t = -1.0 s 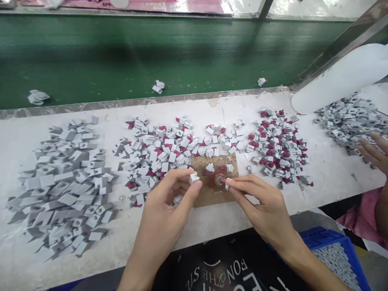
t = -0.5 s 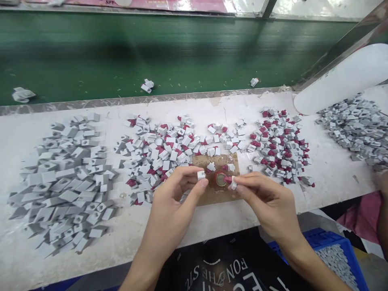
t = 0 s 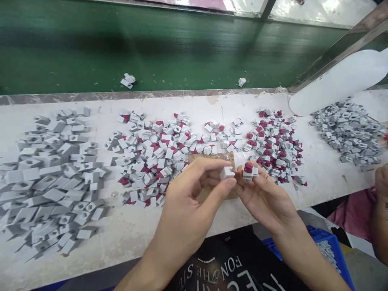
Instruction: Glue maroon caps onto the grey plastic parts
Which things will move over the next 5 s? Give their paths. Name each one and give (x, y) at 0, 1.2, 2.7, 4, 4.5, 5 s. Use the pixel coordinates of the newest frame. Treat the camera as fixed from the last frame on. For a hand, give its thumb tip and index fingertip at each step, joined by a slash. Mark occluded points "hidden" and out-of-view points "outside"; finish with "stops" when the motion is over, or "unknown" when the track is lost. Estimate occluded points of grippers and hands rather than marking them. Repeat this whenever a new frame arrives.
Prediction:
grey plastic block: (227, 172) (212, 204) (221, 175) hidden (185, 49) hidden
grey part with maroon cap: (250, 171) (239, 182) (235, 179) (159, 42) (194, 71) (143, 67)
grey part with maroon cap: (242, 82) (242, 82) (242, 82) (201, 80) (237, 117) (227, 156)
left hand: (234, 177)/(237, 168) (211, 204)/(217, 205) (229, 180)/(230, 176) (171, 77)/(171, 69) (196, 69)/(189, 67) (163, 84)/(158, 70)
right hand: (251, 172)/(248, 167) (246, 187)/(231, 187) (241, 176)/(239, 168) (194, 71)/(193, 76) (230, 101)/(233, 114) (233, 160)/(221, 157)

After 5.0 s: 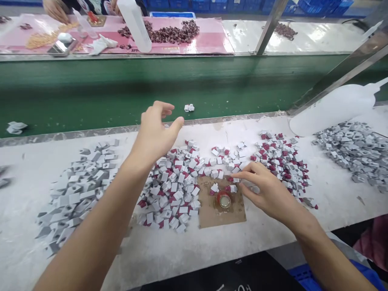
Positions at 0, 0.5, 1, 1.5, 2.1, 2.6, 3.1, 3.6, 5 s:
grey part with maroon cap: (234, 179) (237, 199) (232, 251) (245, 237) (232, 216) (244, 223) (250, 233) (238, 233) (212, 108)
grey plastic block: hidden hidden hidden hidden hidden (158, 236) (232, 247) (227, 231) (210, 109)
grey part with maroon cap: hidden hidden hidden hidden hidden hidden (291, 155) (291, 155) (253, 103)
left hand: (180, 121)/(176, 111) (204, 211)/(210, 190) (235, 238)/(232, 241) (122, 250)/(124, 242) (132, 248)/(134, 245) (164, 240)/(158, 234) (241, 228)/(239, 222) (235, 223)/(236, 217) (208, 110)/(208, 108)
right hand: (241, 183)/(229, 180) (237, 203)/(234, 193) (238, 250)/(227, 252) (250, 232)/(243, 226) (238, 216)/(232, 207) (245, 218)/(244, 208) (253, 227)/(249, 211) (239, 226)/(235, 218) (248, 106)/(247, 103)

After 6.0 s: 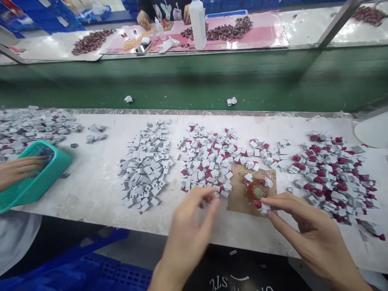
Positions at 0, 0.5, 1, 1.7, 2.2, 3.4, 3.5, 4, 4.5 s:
large white squeeze bottle: (373, 129) (373, 129) (373, 129) (373, 129) (373, 129) (373, 129) (373, 129) outside hidden
grey part with maroon cap: (262, 207) (275, 198) (270, 195) (297, 191) (292, 185) (282, 83) (266, 82) (242, 84) (242, 84)
grey plastic block: hidden hidden (181, 185) (247, 185) (277, 179) (282, 79) (264, 79) (239, 84) (239, 84)
left hand: (214, 198)/(217, 193) (171, 185)/(170, 183) (178, 192)/(178, 192) (239, 188)/(237, 183) (269, 182)/(273, 182) (267, 96)/(264, 97) (258, 89)/(252, 89) (241, 94)/(234, 93) (276, 124)/(265, 108)
right hand: (268, 211)/(261, 205) (279, 200)/(272, 196) (274, 199)/(266, 196) (294, 191)/(286, 184) (282, 187)/(278, 179) outside outside outside outside

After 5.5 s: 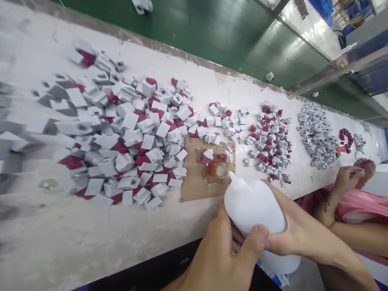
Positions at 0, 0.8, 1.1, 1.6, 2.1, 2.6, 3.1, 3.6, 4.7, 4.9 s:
large white squeeze bottle: (261, 218) (260, 222) (261, 223) (263, 227) (264, 227) (263, 227) (264, 228) (263, 227) outside (351, 89)
left hand: (265, 222)/(246, 205) (260, 219)/(247, 205) (264, 225)/(250, 204) (264, 229)/(252, 207) (264, 227)/(252, 204) (264, 230)/(250, 202) (260, 230)/(251, 214) (261, 228)/(250, 207) unknown
right hand: (251, 240)/(240, 187) (247, 240)/(240, 188) (248, 243)/(241, 192) (248, 244)/(244, 199) (248, 247)/(240, 203) (244, 243)/(238, 202) (247, 256)/(235, 200) (247, 252)/(240, 194) outside (369, 64)/outside

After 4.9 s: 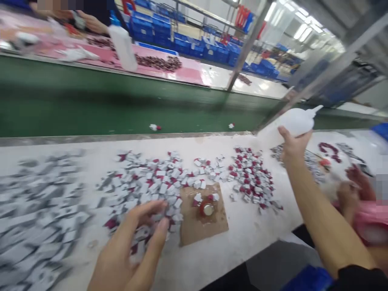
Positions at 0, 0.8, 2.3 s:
large white squeeze bottle: (286, 129) (279, 132) (279, 132)
grey part with maroon cap: (155, 127) (156, 126) (231, 283)
left hand: (164, 208)/(158, 199) (160, 130)/(160, 131) (227, 268)/(228, 275)
right hand: (280, 121)/(299, 117) (241, 139)/(246, 132) (229, 275)/(227, 271)

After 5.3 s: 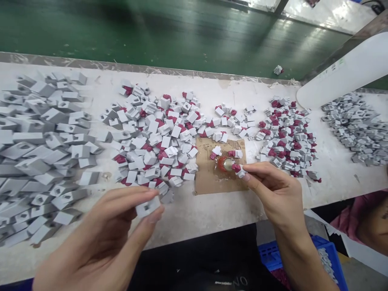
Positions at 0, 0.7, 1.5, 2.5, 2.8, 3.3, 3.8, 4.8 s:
grey part with maroon cap: (239, 171) (269, 167) (222, 90) (176, 31) stops
grey plastic block: hidden (246, 167) (213, 93) (169, 33) stops
grey part with maroon cap: (278, 70) (278, 70) (278, 70) (248, 114) (228, 197) hidden hidden (238, 171)
grey plastic block: hidden hidden hidden hidden hidden hidden (119, 184) (204, 193)
right hand: (242, 172)/(242, 168) (264, 170)/(265, 161) (249, 91)/(241, 76) (254, 113)/(252, 100) (230, 210)/(225, 196) unknown

